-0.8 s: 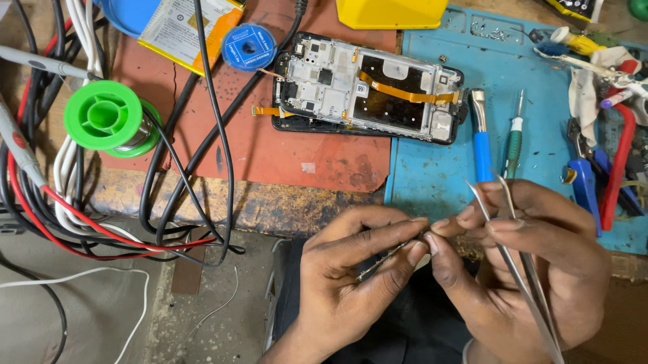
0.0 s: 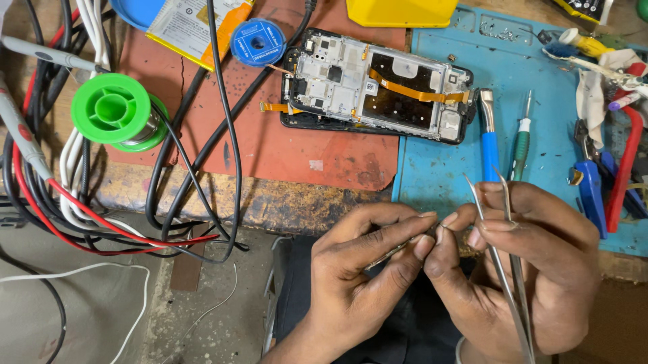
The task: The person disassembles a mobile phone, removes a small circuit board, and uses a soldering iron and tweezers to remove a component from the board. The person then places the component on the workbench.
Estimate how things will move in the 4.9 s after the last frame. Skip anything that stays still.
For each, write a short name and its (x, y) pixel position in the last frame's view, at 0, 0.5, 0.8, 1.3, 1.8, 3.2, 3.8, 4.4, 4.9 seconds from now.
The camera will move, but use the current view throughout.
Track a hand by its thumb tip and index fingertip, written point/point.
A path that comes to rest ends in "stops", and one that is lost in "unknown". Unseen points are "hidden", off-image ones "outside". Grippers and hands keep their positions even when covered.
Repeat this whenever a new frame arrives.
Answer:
small green circuit board: (402, 248) (400, 244) (390, 238) (380, 223) (378, 225) (379, 227) (381, 228) (401, 262) (418, 290)
curved metal tweezers: (509, 271) (503, 275) (513, 281) (512, 270) (481, 231) (530, 253) (533, 270) (544, 277) (511, 283)
left hand: (425, 251)/(428, 217) (420, 247)/(423, 214) (415, 239)/(415, 208) (402, 234)/(398, 200) (401, 235)/(399, 204) (401, 235)/(403, 212) (402, 235)/(404, 215) (420, 268)/(416, 248) (420, 287)/(402, 276)
right hand: (431, 240)/(497, 217) (422, 249)/(481, 225) (436, 263)/(493, 238) (457, 252)/(508, 222) (444, 231)/(476, 181) (522, 247)/(536, 206) (486, 250)/(508, 236) (502, 245)/(520, 251) (479, 246)/(498, 252)

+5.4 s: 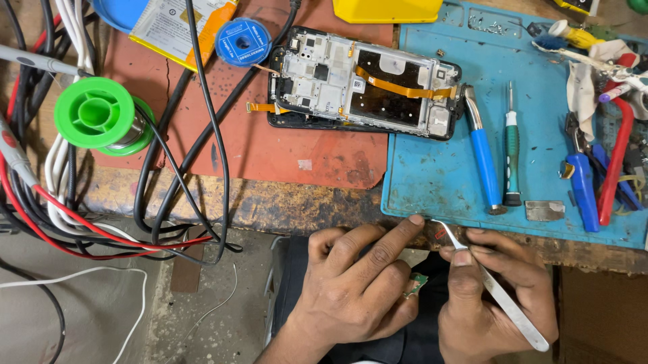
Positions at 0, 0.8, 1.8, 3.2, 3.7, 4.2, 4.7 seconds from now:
small green circuit board: (415, 285) (420, 286) (422, 275) (407, 254) (378, 228) (398, 238) (406, 218)
curved metal tweezers: (492, 284) (492, 287) (522, 303) (521, 300) (540, 272) (508, 258) (525, 237)
left hand: (411, 282)/(392, 278) (414, 282)/(394, 278) (417, 282)/(407, 266) (386, 262)/(391, 245) (412, 261)/(401, 239) (421, 268)/(411, 228) (413, 236)/(414, 210)
right hand: (464, 249)/(486, 249) (467, 248)/(489, 250) (499, 269)/(515, 276) (451, 272)/(505, 269) (464, 250)/(509, 239) (454, 255)/(486, 232) (451, 217)/(504, 208)

